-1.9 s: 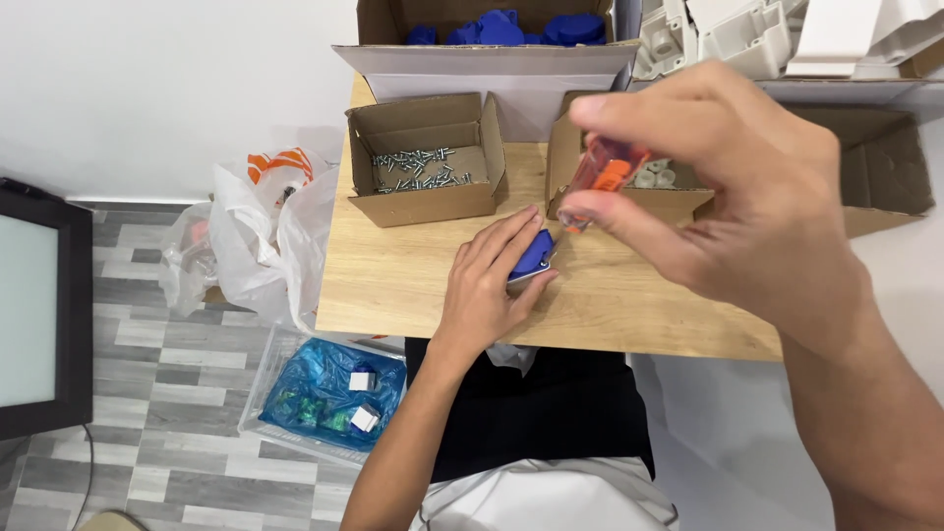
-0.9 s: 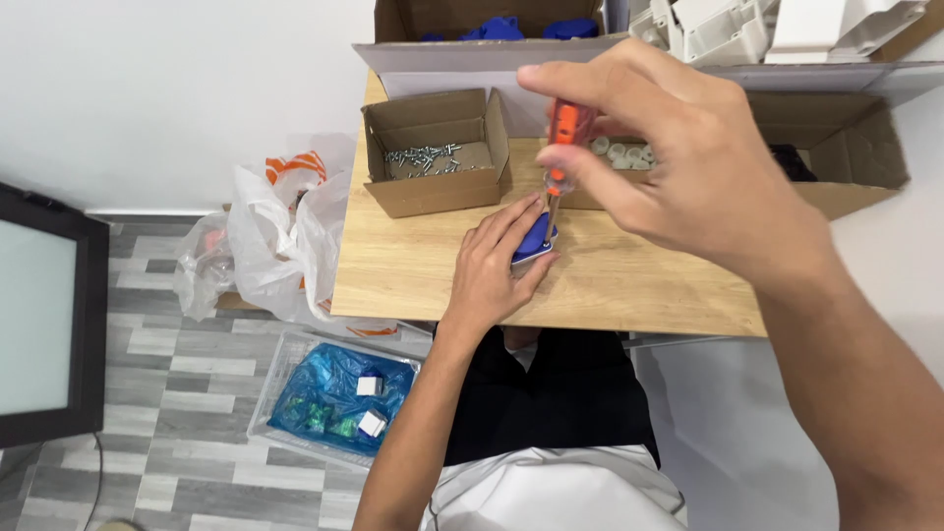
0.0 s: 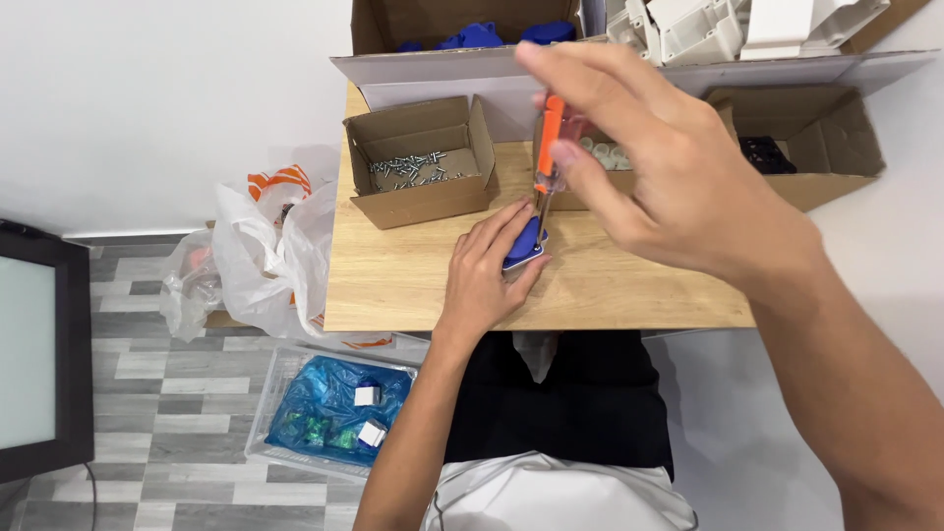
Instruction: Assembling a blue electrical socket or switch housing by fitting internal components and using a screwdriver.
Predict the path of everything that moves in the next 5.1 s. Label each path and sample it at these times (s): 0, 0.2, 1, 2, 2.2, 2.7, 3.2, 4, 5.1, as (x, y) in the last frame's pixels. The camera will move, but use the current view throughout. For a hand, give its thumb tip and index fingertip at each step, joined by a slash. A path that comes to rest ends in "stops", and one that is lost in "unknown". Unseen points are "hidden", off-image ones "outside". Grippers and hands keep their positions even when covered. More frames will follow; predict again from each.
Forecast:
orange-handled screwdriver: (550, 153) (560, 154) (585, 149) (567, 139) (577, 156) (583, 156) (596, 200) (684, 320) (505, 93)
small silver screw: (537, 249) (540, 243) hidden (538, 204) (538, 209) (532, 214) (538, 228) (592, 306) (533, 237)
left hand: (549, 255)/(532, 207) (550, 255)/(532, 206) (544, 247)/(531, 204) (547, 241)/(531, 198) (548, 241)/(530, 198) (550, 245)/(529, 201) (548, 234)/(526, 198) (538, 222)/(519, 189) (536, 218)/(518, 189)
right hand: (559, 137)/(522, 67) (551, 156)/(533, 92) (554, 178)/(534, 102) (566, 171)/(549, 103) (561, 191)/(551, 126) (572, 190)/(572, 117) (632, 194)/(590, 184) (670, 287)/(664, 297) (509, 117)/(521, 75)

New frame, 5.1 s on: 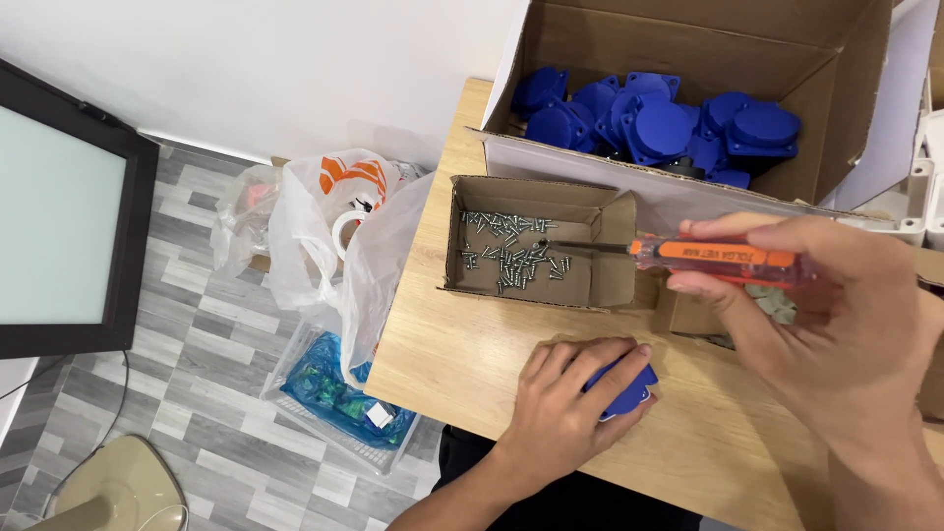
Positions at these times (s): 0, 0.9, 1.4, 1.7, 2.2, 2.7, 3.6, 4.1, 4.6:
orange-handled screwdriver: (687, 257) (831, 306) (803, 475) (738, 503) (618, 522) (615, 525) outside (904, 525) outside
small silver screw: (537, 246) (571, 254) (538, 396) (523, 396) (501, 398) (499, 396) (539, 411) (609, 414) (666, 417)
left hand: (655, 390)/(646, 353) (635, 437)/(606, 370) (557, 416)/(557, 383) (541, 444)/(552, 425) (495, 410)/(534, 395) (488, 389)/(528, 389) (523, 471)/(584, 425) (621, 434)/(657, 390) (655, 455)/(644, 396)
right hand: (679, 287)/(726, 247) (924, 334)/outside outside outside/(801, 530) outside/(631, 510) outside/(631, 517) outside outside/(919, 525) outside

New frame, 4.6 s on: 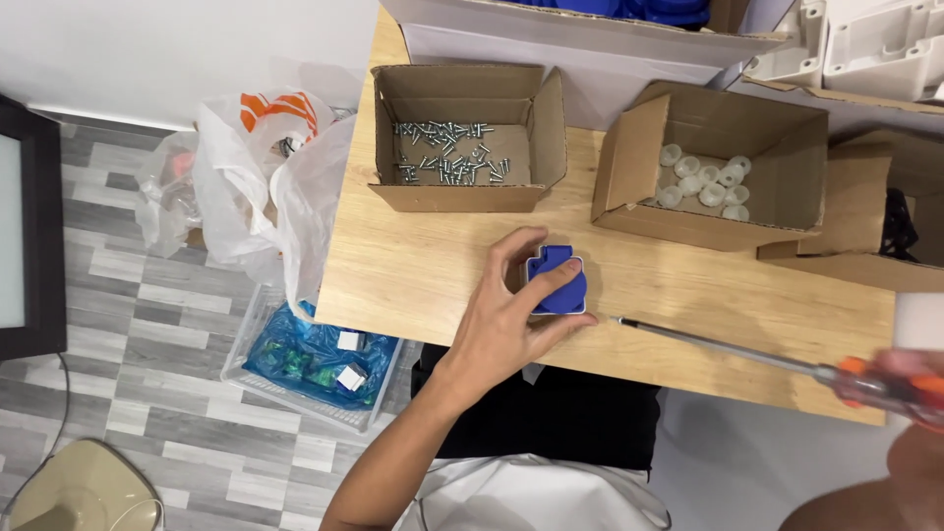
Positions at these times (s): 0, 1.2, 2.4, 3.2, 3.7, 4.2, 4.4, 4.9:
orange-handled screwdriver: (833, 378) (742, 319) (727, 330) (717, 334) (717, 337) (728, 321) (724, 325) (717, 310)
small silver screw: (614, 320) (570, 307) stops
right hand: outside/(907, 362) (749, 374)/(843, 316) (751, 378)/(878, 257) (723, 355)/(801, 290) (742, 356)/(786, 286) (769, 361)/(834, 238) (738, 363)/(826, 254) (749, 323)/(796, 256)

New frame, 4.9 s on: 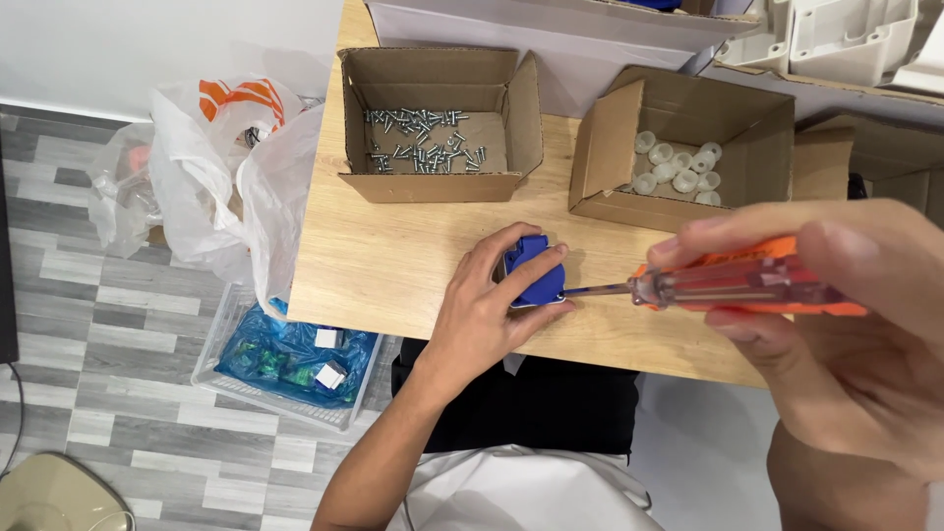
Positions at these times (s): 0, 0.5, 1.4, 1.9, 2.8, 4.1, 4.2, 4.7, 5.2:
orange-handled screwdriver: (708, 286) (710, 307) (707, 330) (706, 310) (701, 324) (703, 318) (703, 308) (692, 321) (678, 321)
right hand: (738, 299)/(789, 227) (755, 339)/(818, 247) (657, 380)/(792, 280) (658, 347)/(803, 248) (722, 315)/(756, 239) (664, 361)/(758, 248) (703, 350)/(782, 226) (668, 356)/(737, 271) (676, 345)/(710, 285)

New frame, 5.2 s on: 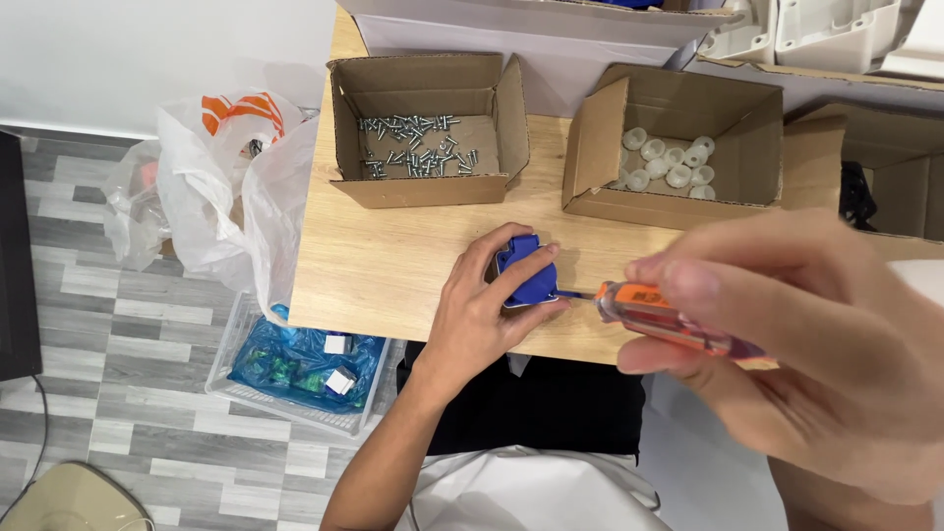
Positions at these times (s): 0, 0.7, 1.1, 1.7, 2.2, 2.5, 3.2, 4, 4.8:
orange-handled screwdriver: (656, 313) (654, 295) (670, 282) (762, 278) (705, 359) (665, 381) (665, 389) (611, 387) (577, 376)
small silver screw: hidden hidden hidden hidden hidden hidden hidden (424, 255) (442, 282)
left hand: (568, 309)/(553, 249) (567, 307)/(552, 251) (570, 306)/(549, 253) (561, 341)/(527, 264) (415, 123)/(421, 122) (390, 121)/(408, 122) (403, 144)/(436, 153) (423, 255)/(438, 251) (437, 288)/(442, 274)
right hand: (660, 338)/(681, 275) (615, 304)/(706, 250) (646, 290)/(727, 227) (877, 302)/(859, 263) (719, 405)/(731, 329) (685, 438)/(677, 371) (688, 447)/(678, 386) (646, 447)/(623, 376) (593, 401)/(596, 377)

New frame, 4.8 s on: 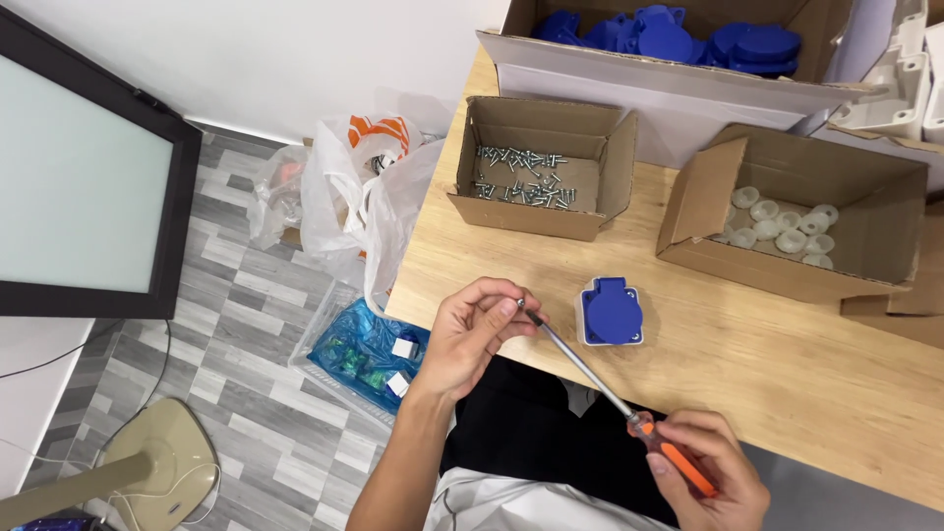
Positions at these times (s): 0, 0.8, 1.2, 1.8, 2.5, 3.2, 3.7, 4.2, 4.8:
orange-handled screwdriver: (637, 422) (645, 419) (651, 422) (675, 431) (577, 421) (338, 390) (546, 308) (594, 333) (628, 313)
blue socket with white housing: (611, 313) (611, 313) (611, 313) (611, 313) (611, 313) (613, 304) (611, 306) (611, 307) (614, 290)
small silver screw: (521, 302) (517, 313) (515, 322) (512, 342) (535, 352) (572, 368) (630, 321) (641, 315) hidden
left hand: (515, 307)/(522, 295) (508, 316)/(519, 307) (507, 324)/(518, 315) (507, 344)/(517, 340) (579, 453)/(589, 382) (370, 446)/(410, 390) (585, 357)/(521, 252) (654, 443)/(581, 287) (619, 366)/(686, 358)
right hand: (651, 451)/(658, 428) (655, 441)/(672, 424) (664, 445)/(675, 430) (689, 468)/(736, 441) (577, 449)/(588, 392) (585, 348)/(606, 281) (591, 343)/(608, 282) (592, 344)/(608, 284) (603, 368)/(609, 286)

